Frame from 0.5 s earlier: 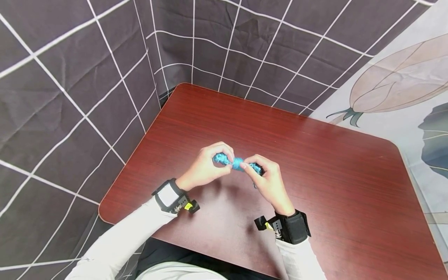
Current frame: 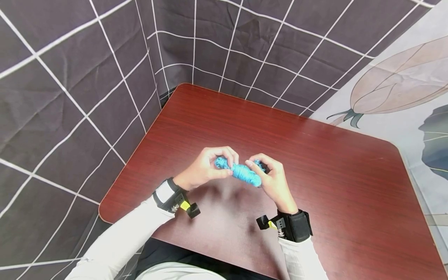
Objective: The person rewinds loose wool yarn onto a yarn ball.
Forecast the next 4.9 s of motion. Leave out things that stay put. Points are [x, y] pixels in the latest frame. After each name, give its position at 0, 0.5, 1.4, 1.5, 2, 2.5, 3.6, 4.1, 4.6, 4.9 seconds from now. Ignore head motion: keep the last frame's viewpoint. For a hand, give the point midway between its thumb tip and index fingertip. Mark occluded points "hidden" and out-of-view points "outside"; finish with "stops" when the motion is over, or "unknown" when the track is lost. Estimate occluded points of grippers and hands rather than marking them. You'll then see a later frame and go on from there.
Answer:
blue yarn ball: [239, 171] [233, 154] [237, 176] [237, 172] [233, 155] [234, 170] [233, 160] [239, 176] [232, 152] [231, 160]
left hand: [235, 171] [231, 156] [234, 176] [233, 172] [230, 159] [233, 172] [232, 164] [234, 176] [229, 156] [230, 163]
right hand: [250, 164] [239, 172] unknown

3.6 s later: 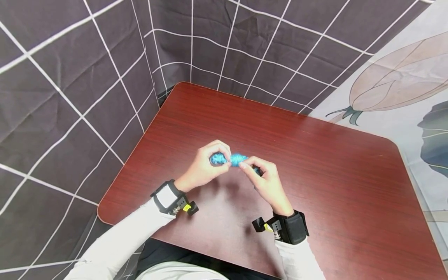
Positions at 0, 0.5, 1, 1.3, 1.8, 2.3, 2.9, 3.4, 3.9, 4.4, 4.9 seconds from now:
blue yarn ball: [232, 159] [238, 175] [231, 151] [229, 159] [236, 176] [233, 158] [228, 159] [235, 173] [230, 153] [233, 170] [234, 173]
left hand: [231, 163] [233, 176] [228, 156] [229, 163] [233, 176] [229, 160] [229, 163] [230, 172] [228, 157] [231, 173] [230, 174]

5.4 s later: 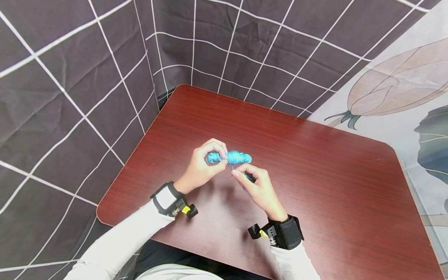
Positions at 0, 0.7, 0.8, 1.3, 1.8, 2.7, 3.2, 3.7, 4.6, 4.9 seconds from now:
blue yarn ball: [231, 157] [235, 178] [234, 175] [233, 161] [233, 169] [229, 158] [235, 176] [235, 173] [230, 163] [233, 174]
left hand: [228, 161] [231, 178] [231, 176] [228, 164] [231, 173] [228, 162] [231, 178] [231, 174] [228, 168] [230, 177]
right hand: [236, 176] [246, 169] [246, 168] [238, 177] [242, 170] [236, 175] [243, 167] unknown

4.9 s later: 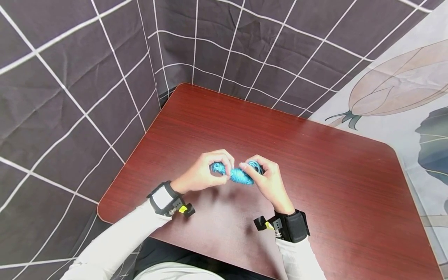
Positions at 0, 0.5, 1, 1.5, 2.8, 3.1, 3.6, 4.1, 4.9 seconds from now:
blue yarn ball: [234, 173] [236, 167] [230, 159] [235, 176] [232, 172] [235, 182] [232, 159] [230, 165] [235, 172]
left hand: [231, 176] [232, 169] [228, 164] [232, 178] [230, 175] [231, 183] [227, 162] [230, 170] [230, 173]
right hand: [245, 167] [241, 171] [237, 173] [246, 166] [243, 169] [244, 170] [239, 173] [239, 173] [243, 170]

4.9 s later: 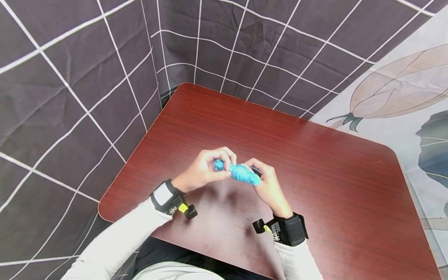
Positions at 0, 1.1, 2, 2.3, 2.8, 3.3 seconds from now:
blue yarn ball: [237, 172] [236, 179] [230, 154] [230, 156] [234, 163] [235, 163]
left hand: [232, 173] [232, 180] [227, 158] [227, 160] [233, 165] [235, 162]
right hand: [244, 170] [248, 165] [238, 174] [248, 166] [248, 157] [241, 165]

